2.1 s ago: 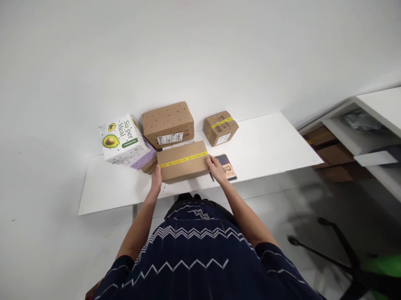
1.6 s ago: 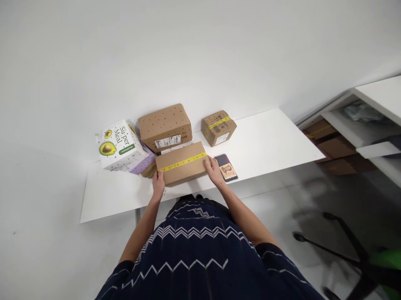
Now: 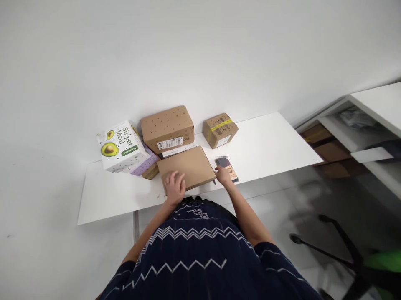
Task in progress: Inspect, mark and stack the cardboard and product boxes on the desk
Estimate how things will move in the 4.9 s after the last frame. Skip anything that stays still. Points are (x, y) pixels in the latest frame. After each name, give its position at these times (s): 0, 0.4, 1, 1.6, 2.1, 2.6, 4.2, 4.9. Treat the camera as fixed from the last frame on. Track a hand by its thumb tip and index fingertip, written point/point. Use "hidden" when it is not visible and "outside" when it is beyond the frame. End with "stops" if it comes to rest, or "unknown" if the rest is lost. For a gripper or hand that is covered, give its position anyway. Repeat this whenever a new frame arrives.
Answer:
black pen: (214, 182) (218, 169) (206, 162) (202, 163) (205, 162) (213, 168) hidden hidden
smartphone with patterned case: (228, 169) (228, 169) (228, 169) (228, 169) (228, 169) (228, 169) (211, 171) (191, 176)
left hand: (183, 181)/(183, 174) (194, 187)/(194, 177) (199, 185)/(198, 173) stops
right hand: (216, 171)/(215, 169) (217, 175)/(217, 174) (197, 162)/(196, 163) (195, 164)/(194, 164) (198, 162)/(197, 164) (216, 174)/(215, 174) (218, 165)/(203, 169) (196, 168)/(182, 175)

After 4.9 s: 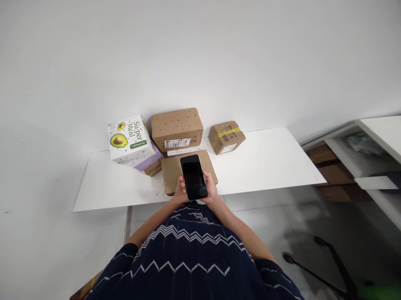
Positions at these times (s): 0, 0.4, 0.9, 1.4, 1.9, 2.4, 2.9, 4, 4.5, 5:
plain brown cardboard box: (179, 171) (179, 171) (179, 171) (179, 171) (179, 171) (179, 171) (192, 169) (244, 122) stops
dotted cardboard box with shipping label: (177, 129) (177, 129) (177, 129) (177, 129) (177, 129) (177, 129) (177, 129) (177, 129) (176, 127) (195, 146)
smartphone with patterned case: (194, 177) (194, 175) (194, 176) (198, 173) (236, 171) (230, 174) (234, 180) stops
right hand: (200, 170)/(185, 175) (200, 169)/(187, 171) (200, 169)/(185, 171) (205, 169)/(191, 168) (242, 169)/(234, 166) (227, 180)/(232, 174) (211, 176)/(210, 173) unknown

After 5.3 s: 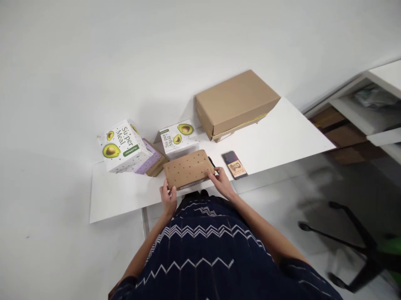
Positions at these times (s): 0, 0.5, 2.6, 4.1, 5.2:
black pen: (212, 163) (218, 170) hidden (202, 164) (230, 161)
left hand: (174, 186)/(166, 178) (193, 183)/(193, 177) (170, 176)/(172, 177) (196, 173)/(198, 165) (196, 172)/(198, 168)
right hand: (209, 173)/(214, 171) (219, 173)/(220, 171) unknown

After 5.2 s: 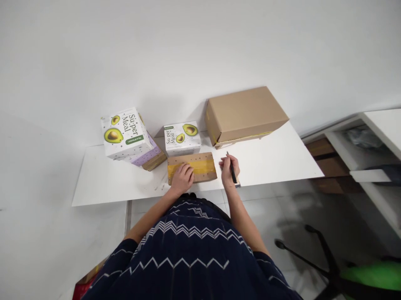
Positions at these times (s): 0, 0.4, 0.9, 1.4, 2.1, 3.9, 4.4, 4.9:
black pen: (232, 169) (218, 180) stops
smartphone with patterned case: (236, 181) (236, 181) (230, 170) (229, 171) (212, 186) (196, 180) (236, 171) (231, 174)
right hand: (226, 160)/(224, 156) (218, 177)/(213, 169) (225, 175)/(233, 167) (223, 175)/(234, 169) (214, 170)/(198, 170) (200, 170)/(186, 171) (241, 168)/(229, 161) (230, 168)/(229, 168)

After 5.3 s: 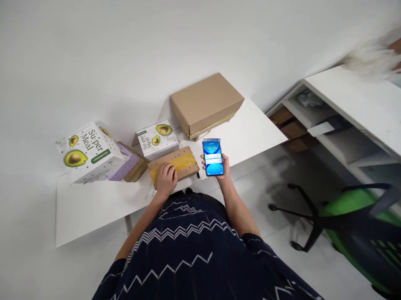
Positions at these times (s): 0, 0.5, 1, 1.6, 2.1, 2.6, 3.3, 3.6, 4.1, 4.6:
dotted cardboard box with shipping label: (174, 167) (174, 167) (172, 167) (173, 168) (172, 177) (198, 158) (205, 79) stops
white Super Meal avocado box: (157, 139) (157, 139) (157, 139) (157, 139) (157, 139) (157, 139) (157, 139) (157, 140) (161, 144) (170, 164)
left hand: (175, 172)/(177, 168) (175, 171)/(177, 167) (159, 175)/(147, 166) (149, 174)/(155, 172) (147, 188)/(149, 180) (152, 187)/(157, 178) (176, 124)/(171, 109) (150, 148)/(140, 145) (155, 157)/(147, 152) (152, 169)/(155, 167)
right hand: (220, 153)/(205, 152) (216, 151)/(208, 152) (207, 161)/(210, 154) (194, 160)/(192, 159) (194, 168)/(193, 163) (236, 174)/(238, 148) (234, 93)/(246, 82) (190, 145)/(188, 148) (176, 151)/(180, 145) (190, 162)/(189, 162)

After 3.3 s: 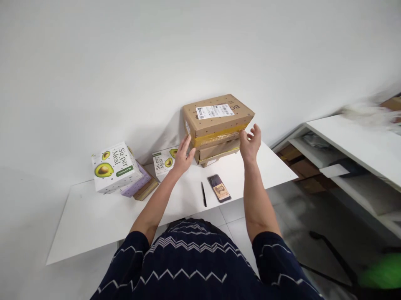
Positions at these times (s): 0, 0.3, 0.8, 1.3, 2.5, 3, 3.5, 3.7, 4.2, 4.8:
white Super Meal avocado box: (165, 162) (171, 161) (174, 165) (181, 185) (182, 195) (181, 190) (181, 189) (182, 185) (181, 191) (181, 191)
left hand: (192, 150)/(189, 137) (164, 168)/(156, 164) (167, 177)/(160, 172) (163, 188)/(165, 187) (164, 200)/(163, 194) unknown
right hand: (244, 131)/(254, 123) (203, 170)/(201, 172) (187, 174)/(191, 169) (200, 186)/(198, 186) (199, 194)/(196, 187) (203, 204)/(197, 196) (196, 193)/(196, 186) (201, 197)/(199, 189) (204, 197)/(206, 194) (221, 190)/(217, 188)

